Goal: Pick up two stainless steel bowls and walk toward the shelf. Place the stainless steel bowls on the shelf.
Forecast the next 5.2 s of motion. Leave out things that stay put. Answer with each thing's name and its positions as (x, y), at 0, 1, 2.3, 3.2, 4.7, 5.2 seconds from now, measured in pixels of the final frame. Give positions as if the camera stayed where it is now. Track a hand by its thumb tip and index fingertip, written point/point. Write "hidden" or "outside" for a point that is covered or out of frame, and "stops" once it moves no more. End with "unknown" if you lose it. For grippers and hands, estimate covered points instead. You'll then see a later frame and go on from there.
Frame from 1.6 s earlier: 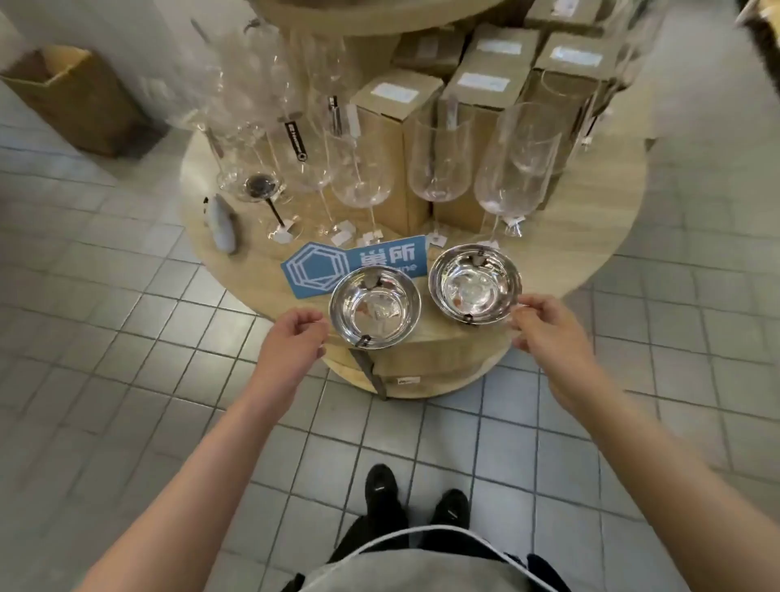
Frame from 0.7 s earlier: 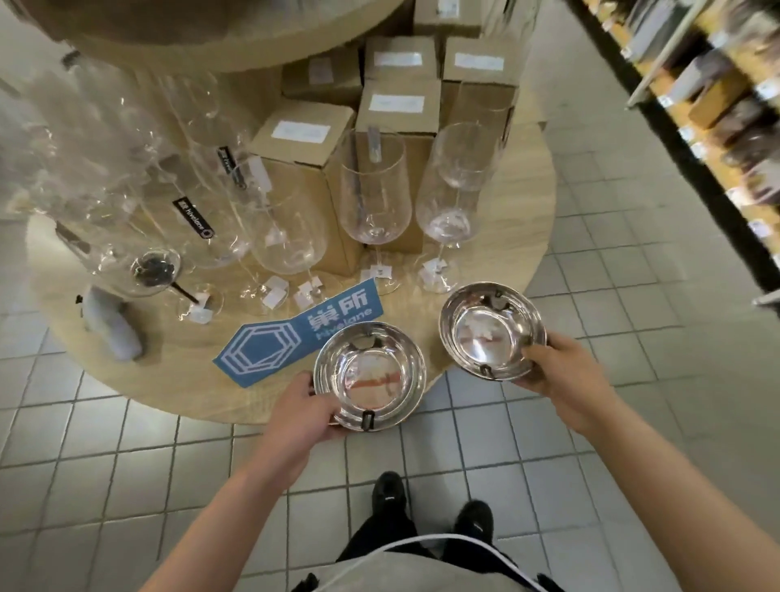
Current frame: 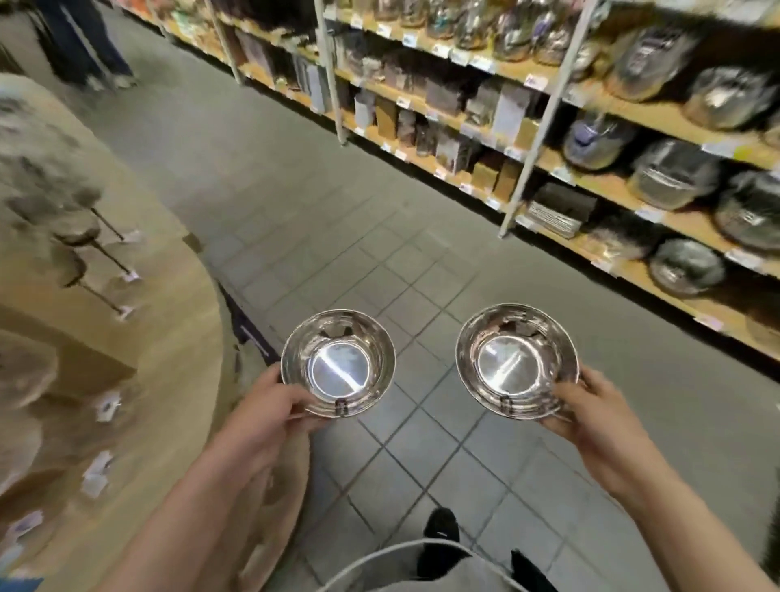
polished steel bowl with wide rim: (339, 363) (406, 146) (393, 24) (442, 7) outside outside
polished steel bowl with wide rim: (517, 361) (509, 135) (455, 18) (484, 9) outside outside
left hand: (315, 407)/(320, 372) (390, 157)/(395, 148) (380, 29)/(385, 20) (427, 6)/(432, 5) outside outside
right hand: (545, 389)/(540, 364) (525, 151)/(524, 143) (464, 31)/(465, 26) (486, 18)/(490, 16) outside outside

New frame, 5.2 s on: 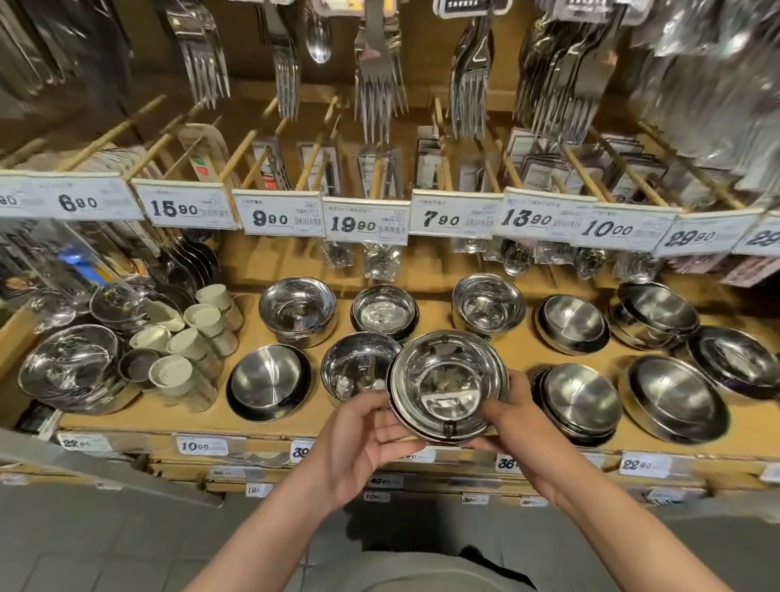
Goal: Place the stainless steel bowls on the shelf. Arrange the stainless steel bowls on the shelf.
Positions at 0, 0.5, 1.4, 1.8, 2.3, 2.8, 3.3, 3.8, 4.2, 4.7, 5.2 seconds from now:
polished steel bowl with wide rim: (444, 391) (453, 400) (562, 412) (588, 421) (615, 420) (600, 404) (468, 395) stops
polished steel bowl with wide rim: (450, 382) (455, 394) (566, 408) (597, 417) (625, 416) (607, 398) (472, 390) (469, 387) (477, 385) stops
large brushed steel bowl: (465, 398) (465, 398) (465, 398) (465, 398) (472, 396) (448, 360) (382, 353) (391, 372) (415, 370) (498, 391) (628, 415)
polished steel bowl with green sticker: (467, 375) (467, 375) (467, 375) (467, 375) (472, 375) (448, 334) (377, 325) (388, 343) (413, 341) (503, 360) (655, 383)
left hand: (394, 396)/(417, 399) (421, 418)/(409, 389) (438, 412)/(433, 410) (452, 404)/(456, 405) (451, 409)/(449, 399) (418, 374)/(413, 358) (347, 375)/(352, 355) (349, 386)/(357, 367) (376, 380)/(383, 366) (462, 393)/(458, 374) (593, 402)/(585, 380)
right hand: (469, 404)/(478, 374) (484, 406)/(474, 382) (587, 442)/(579, 416) (615, 447)/(609, 421) (641, 451)/(627, 423) (619, 432)/(611, 408) (487, 409)/(495, 392) (481, 399)/(486, 384) (501, 414)/(504, 403) (608, 400)/(598, 384) (679, 397)/(680, 384)

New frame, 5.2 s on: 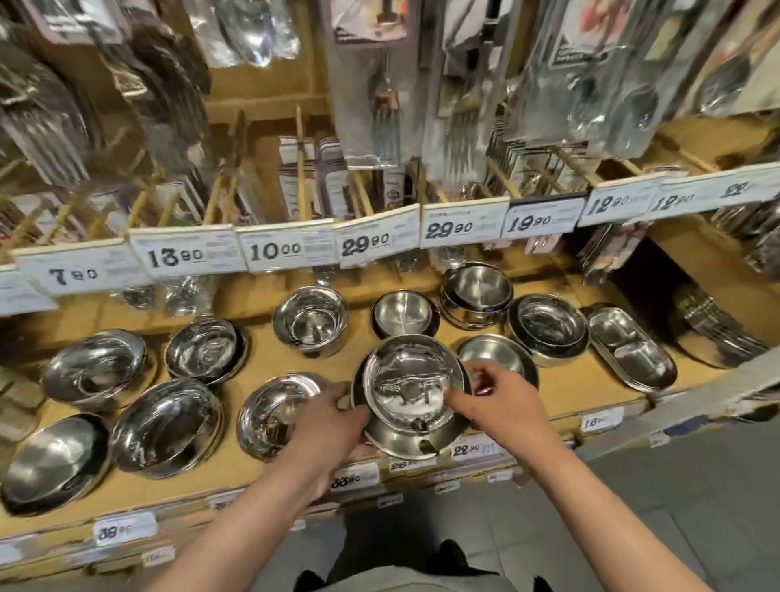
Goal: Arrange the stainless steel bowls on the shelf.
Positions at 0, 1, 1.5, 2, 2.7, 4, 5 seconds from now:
large brushed steel bowl: (411, 415) (310, 390) (292, 411) (343, 384) (435, 372) (496, 363) (484, 372)
polished steel bowl with green sticker: (413, 382) (453, 333) (398, 389) stops
small brushed steel bowl: (496, 359) (496, 359) (496, 359) (496, 359) (497, 367) (616, 386) (505, 350)
left hand: (371, 412)/(369, 389) (282, 439)/(278, 415) (264, 464)/(264, 437) (314, 428)/(316, 416) (400, 409)/(396, 389) (464, 387)/(455, 377) (409, 417)/(413, 404)
right hand: (444, 389)/(454, 373) (481, 340)/(473, 334) (423, 382)/(422, 368) (523, 378)/(534, 381) (521, 360)/(522, 369) (642, 412)/(635, 394) (525, 381)/(513, 365)

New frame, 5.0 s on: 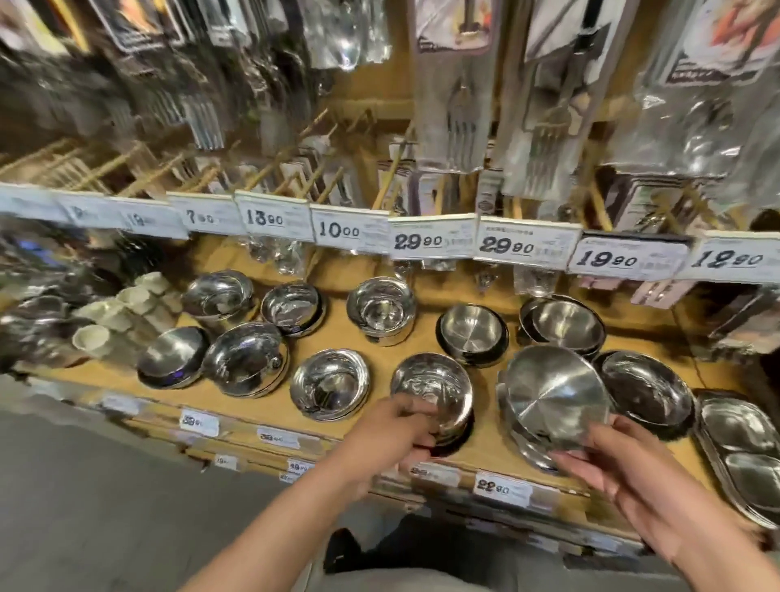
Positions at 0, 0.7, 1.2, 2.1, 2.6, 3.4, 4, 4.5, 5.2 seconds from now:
polished steel bowl with wide rim: (330, 383) (330, 383) (330, 383) (330, 383) (330, 383) (328, 373) (320, 379) (315, 374) (315, 374)
small brushed steel bowl: (556, 395) (349, 372) (319, 396) (254, 377) stops
deep polished steel bowl: (246, 359) (246, 359) (253, 358) (129, 340) (178, 332) (237, 321) (205, 346) (224, 366) (264, 376)
left hand: (428, 424)/(437, 413) (221, 394)/(224, 396) (228, 384)/(234, 382) (95, 372)/(104, 354) (137, 359)/(149, 352) (191, 351)/(211, 322) (163, 373)/(178, 345) (197, 370)/(211, 355) (159, 368)/(159, 387)
right hand: (566, 437)/(560, 416) (362, 403)/(370, 376) (315, 430)/(329, 418) (234, 392)/(254, 387) (200, 350)/(227, 345) (325, 395)/(325, 391) (320, 391)/(336, 403) (222, 379)/(250, 376) (259, 412)/(273, 389)

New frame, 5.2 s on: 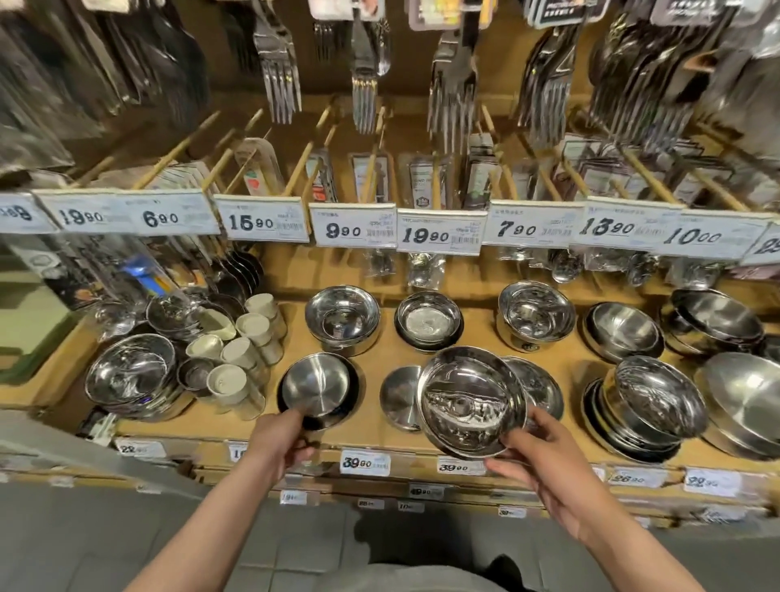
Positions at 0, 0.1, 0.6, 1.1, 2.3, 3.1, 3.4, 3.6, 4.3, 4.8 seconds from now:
deep polished steel bowl: (472, 402) (464, 402) (456, 394) (445, 391) (717, 478) (706, 483) (646, 471) (652, 474) (727, 533) outside
left hand: (313, 406)/(313, 428) (317, 400)/(311, 420) (313, 414)/(315, 412) (314, 409)/(318, 413) (500, 433)/(506, 434) (515, 448)/(521, 449) (484, 446)/(487, 438) (491, 433)/(490, 420) (496, 418)/(497, 418) (580, 477)/(576, 468)
right hand: (497, 443)/(498, 414) (492, 440)/(493, 413) (481, 433)/(478, 407) (468, 428)/(472, 396) (770, 523)/(762, 494) (757, 546)/(750, 510) (695, 526)/(687, 494) (695, 530)/(683, 504) outside/(748, 575) outside

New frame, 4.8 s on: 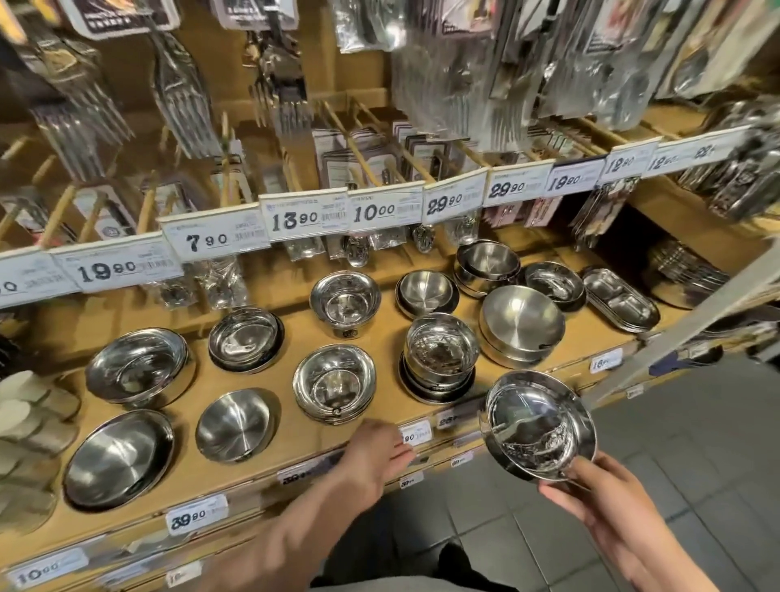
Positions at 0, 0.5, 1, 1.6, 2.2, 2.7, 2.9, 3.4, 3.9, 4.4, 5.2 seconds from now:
polished steel bowl with green sticker: (441, 347) (441, 347) (442, 340) (444, 335) (373, 321) (295, 350) (278, 355) (183, 379) (191, 383) (288, 355) (289, 383)
deep polished steel bowl: (539, 426) (563, 415) (540, 399) (523, 401) (454, 381) (434, 362) stops
stack of brushed steel bowls: (435, 380) (435, 380) (445, 374) (448, 371) (384, 363) (316, 393) (300, 399) (215, 416) (223, 429) (287, 410) (134, 388)
left hand: (396, 439)/(397, 431) (431, 390)/(420, 362) (427, 387)/(413, 356) (423, 379)/(420, 349) (358, 376)/(343, 345) (285, 415)/(272, 378) (270, 422)/(259, 383) (183, 448)/(174, 415) (182, 444)/(169, 398) (262, 406)/(260, 361) (108, 436)/(96, 395)
right hand: (557, 470)/(554, 459) (592, 449)/(586, 433) (573, 429)/(563, 410) (555, 426)/(547, 406) (482, 401)/(490, 382) (464, 370)/(472, 369) (460, 358)/(463, 346) (344, 380)/(328, 378) (201, 368)/(236, 341) (323, 373)/(315, 348) (319, 402)/(322, 385)

